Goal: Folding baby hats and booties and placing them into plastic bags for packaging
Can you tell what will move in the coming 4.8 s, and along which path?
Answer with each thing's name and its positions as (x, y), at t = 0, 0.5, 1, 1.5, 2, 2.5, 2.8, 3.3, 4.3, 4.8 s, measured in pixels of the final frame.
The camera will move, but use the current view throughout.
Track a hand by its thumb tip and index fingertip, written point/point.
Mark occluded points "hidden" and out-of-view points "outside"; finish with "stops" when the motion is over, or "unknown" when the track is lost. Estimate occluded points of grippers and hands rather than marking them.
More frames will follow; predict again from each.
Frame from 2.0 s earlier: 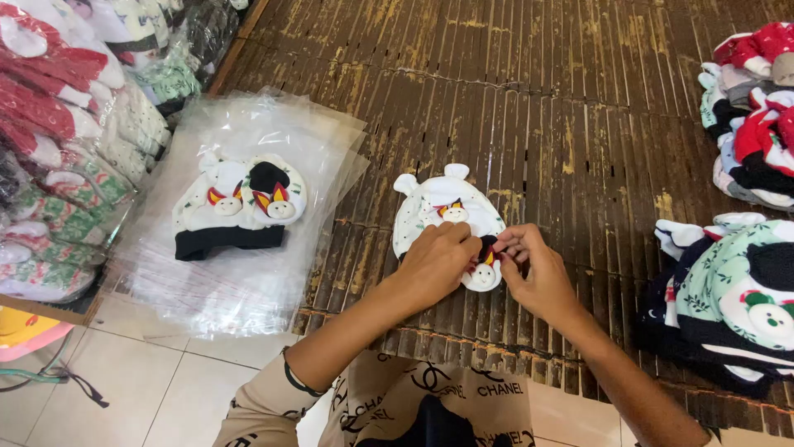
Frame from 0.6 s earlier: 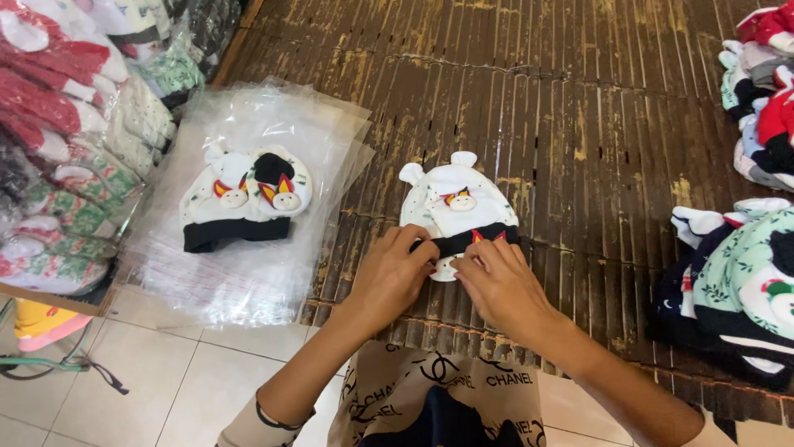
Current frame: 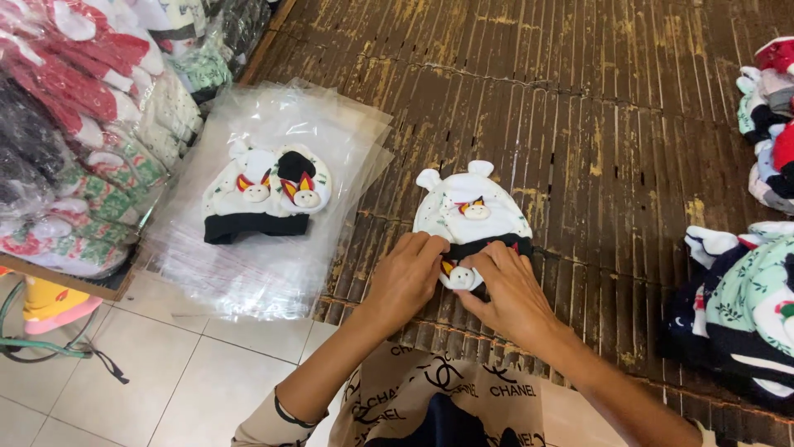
clear plastic bag: hidden hidden hidden hidden hidden hidden (328, 158) (309, 153) (478, 177) (485, 148)
left hand: (435, 258)/(443, 250) (439, 270)/(446, 266) (444, 272)/(449, 271) (438, 277)/(445, 261) (441, 260)/(445, 239) (339, 237)/(340, 222) (336, 237)/(332, 224) (333, 237)/(305, 192) (454, 255)/(471, 241) (418, 184)/(420, 180)
right hand: (465, 291)/(464, 266) (474, 267)/(465, 265) (477, 267)/(470, 269) (475, 272)/(470, 271) (468, 255)/(465, 238) (452, 243)/(443, 238) (371, 176)/(380, 184) (362, 122)/(367, 119) (552, 110)/(567, 106) (539, 177)/(544, 203)

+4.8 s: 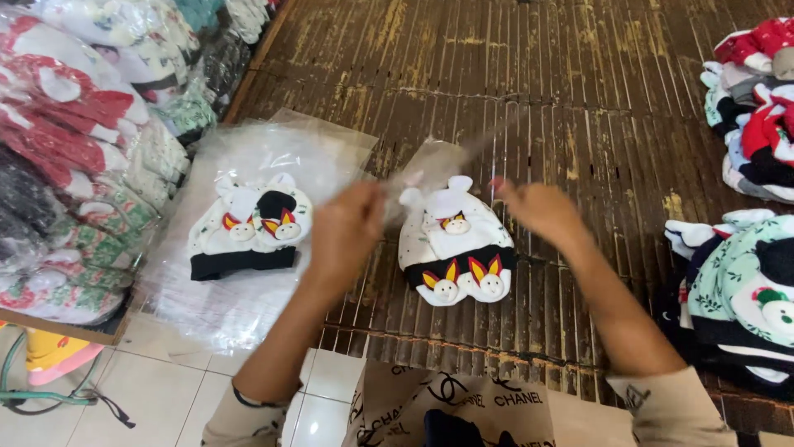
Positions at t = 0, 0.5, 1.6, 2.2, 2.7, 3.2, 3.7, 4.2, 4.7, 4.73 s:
white baby hat with ears: (454, 228) (486, 257) (519, 264) (607, 257) (504, 282) (546, 258) (508, 270) (511, 251) (504, 230) (494, 232)
white baby bootie: (489, 282) (537, 305) (542, 321) hidden hidden hidden hidden hidden hidden hidden
white baby bootie: (440, 287) (487, 322) hidden (600, 351) (557, 348) (595, 348) (546, 333) (531, 323) (519, 326) (516, 329)
clear plastic bag: (440, 161) (436, 150) (446, 199) (439, 198) (438, 192) (421, 188) (427, 193) (431, 194) (489, 183) (484, 189)
left hand: (383, 201)/(385, 196) (442, 181)/(457, 187) (505, 259)/(505, 256) (475, 250)/(502, 237) (475, 227)/(488, 219) (464, 245)/(479, 225) (473, 229)/(482, 223) (481, 235)/(493, 230) (531, 265)/(547, 255) (531, 268)/(547, 257)
right hand: (507, 183)/(517, 207) (516, 246)/(519, 236) (519, 322)/(527, 285) (620, 334)/(635, 303) (540, 323)/(542, 306) (588, 322)/(594, 293) (530, 305)/(537, 295) (526, 291)/(528, 282) (520, 307)/(526, 286) (518, 309)/(524, 287)

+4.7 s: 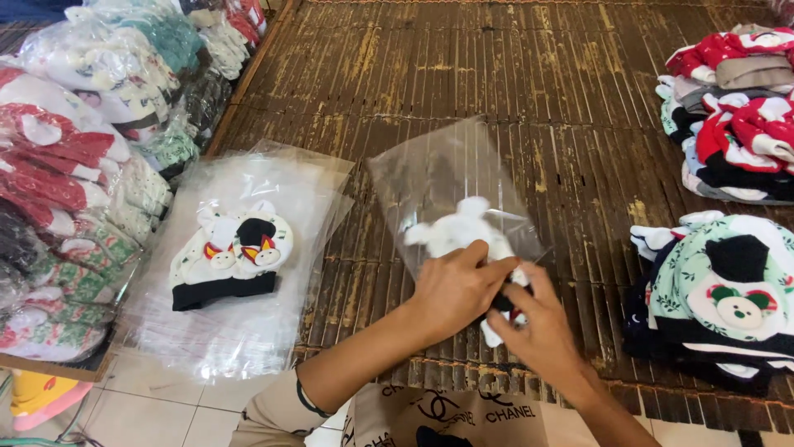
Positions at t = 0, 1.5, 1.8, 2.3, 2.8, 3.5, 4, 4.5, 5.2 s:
white baby hat with ears: (464, 238) (449, 238) (444, 244) (439, 208) (439, 206) (451, 206) (455, 199) (452, 208) (459, 184)
white baby bootie: hidden (487, 294) (480, 299) (476, 273) (473, 249) (477, 256) (488, 236) (478, 256) (480, 230)
white baby bootie: (493, 332) hidden hidden hidden (437, 257) (440, 259) (445, 239) (438, 259) (442, 226)
clear plastic bag: (452, 199) (445, 223) (439, 232) (441, 223) (446, 233) (454, 236) (460, 219) (452, 221) (461, 196)
left hand: (498, 270)/(512, 258) (459, 297)/(476, 263) (461, 299)/(479, 276) (461, 290)/(480, 270) (383, 267)/(388, 277) (399, 273)/(397, 272) (401, 257)/(400, 253) (385, 269)/(395, 273) (424, 209)/(411, 198)
right hand: (493, 312)/(498, 290) (524, 286)/(548, 275) (457, 344)/(459, 309) (449, 293)/(427, 250) (544, 238)/(536, 242) (530, 254)/(528, 264) (535, 244)/(528, 248) (522, 275)/(521, 270) (504, 226)/(512, 201)

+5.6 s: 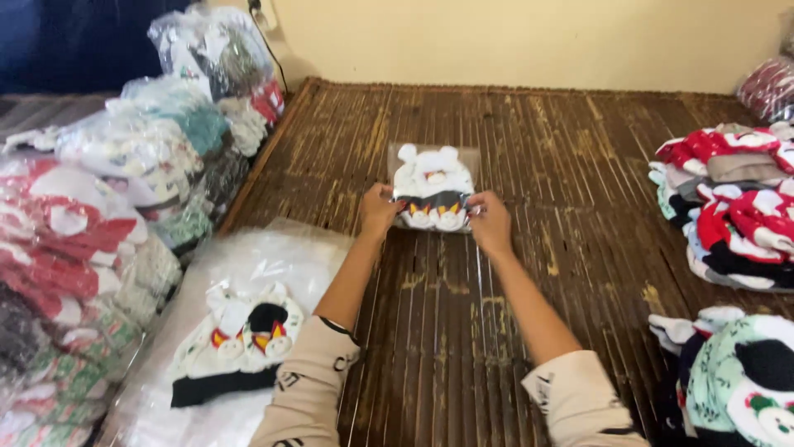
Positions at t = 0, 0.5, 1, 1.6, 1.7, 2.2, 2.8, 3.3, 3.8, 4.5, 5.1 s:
white baby hat with ears: (433, 180) (427, 183) (418, 185) stops
clear plastic bag: (434, 187) (426, 190) (417, 196) stops
mint green leaf-print baby hat: (738, 379) (738, 379) (738, 379) outside outside (429, 353) (439, 361) (438, 363) (435, 355) (451, 336) (453, 347)
mint green baby bootie: hidden hidden hidden hidden hidden (436, 382) (426, 377) (426, 377) (473, 348) (456, 392) (449, 408)
mint green baby bootie: (763, 395) (763, 395) (763, 395) (630, 376) (608, 373) (499, 358) (492, 349) (516, 346) (523, 360) stops
left hand: (403, 203)/(392, 193) (392, 200)/(372, 184) (459, 235)/(453, 202) (540, 355)/(556, 350) (540, 350)/(563, 365) (442, 354)/(411, 306) (409, 359)/(387, 295) (391, 356)/(389, 330) (435, 436)/(432, 397) (431, 364)/(433, 350) (427, 386)/(430, 359)
right hand: (471, 215)/(468, 201) (459, 217)/(465, 203) (719, 428)/(719, 348) outside outside (476, 405)/(457, 352) (500, 383)/(497, 361) (506, 384)/(501, 353) (500, 328)/(483, 327) (466, 426)/(451, 400) (475, 419)/(455, 400)

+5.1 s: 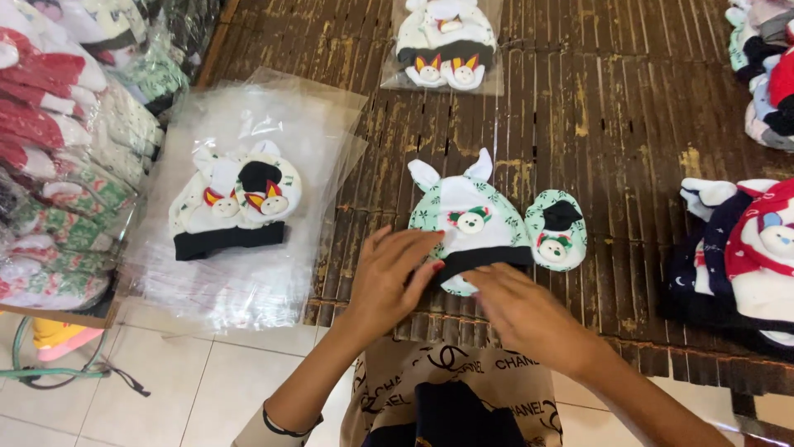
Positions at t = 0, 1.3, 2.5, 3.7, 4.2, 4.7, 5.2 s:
mint green leaf-print baby hat: (468, 226) (455, 215) stops
mint green baby bootie: (459, 283) (446, 276) (452, 282) (452, 282) (455, 280) (441, 279) (443, 279)
mint green baby bootie: (556, 230) (556, 230) (564, 222) (492, 269) (493, 268) (486, 264) (494, 261)
left hand: (438, 263)/(443, 237) (431, 266)/(441, 261) (464, 235)/(466, 233) (472, 251)/(476, 244) (441, 290)/(448, 282) (421, 287)/(427, 284) (429, 281)/(429, 276)
right hand: (484, 295)/(465, 278) (463, 270)/(464, 251) (575, 232)/(577, 214) (501, 291)/(491, 266) (522, 287)/(512, 265) (503, 272)/(492, 257) (462, 301)/(460, 284)

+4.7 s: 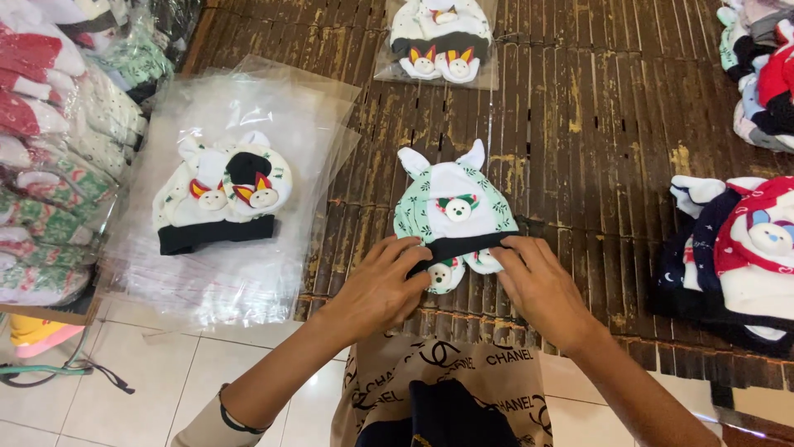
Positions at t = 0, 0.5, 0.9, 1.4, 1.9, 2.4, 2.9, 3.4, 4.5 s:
mint green leaf-print baby hat: (455, 211) (460, 208) (454, 207) (446, 224) (446, 224) (446, 224) (446, 224) (455, 228) (518, 261)
mint green baby bootie: (443, 274) (445, 274) (439, 272) (436, 280) (443, 290) (443, 290) (443, 290) (443, 290) (523, 338)
mint green baby bootie: (486, 260) (494, 257) (491, 270) (491, 270) (491, 270) (491, 270) (491, 270) (492, 277) hidden
clear plastic bag: hidden hidden hidden hidden (315, 138) (305, 59) (398, 130) (390, 160) (442, 175)
left hand: (421, 282)/(427, 279) (429, 276)/(429, 271) (420, 250)/(422, 222) (321, 184)/(304, 167) (301, 174)/(297, 177) (301, 181)/(291, 179) (429, 256)/(437, 233) (412, 193)/(420, 180) (506, 248)/(515, 236)
right hand: (503, 268)/(493, 253) (462, 296)/(460, 279) (447, 304)/(439, 292) (449, 312)/(442, 299) (375, 191)/(373, 194) (362, 45)/(356, 49) (491, 93)/(480, 112) (486, 238)/(506, 228) (498, 329)/(530, 264)

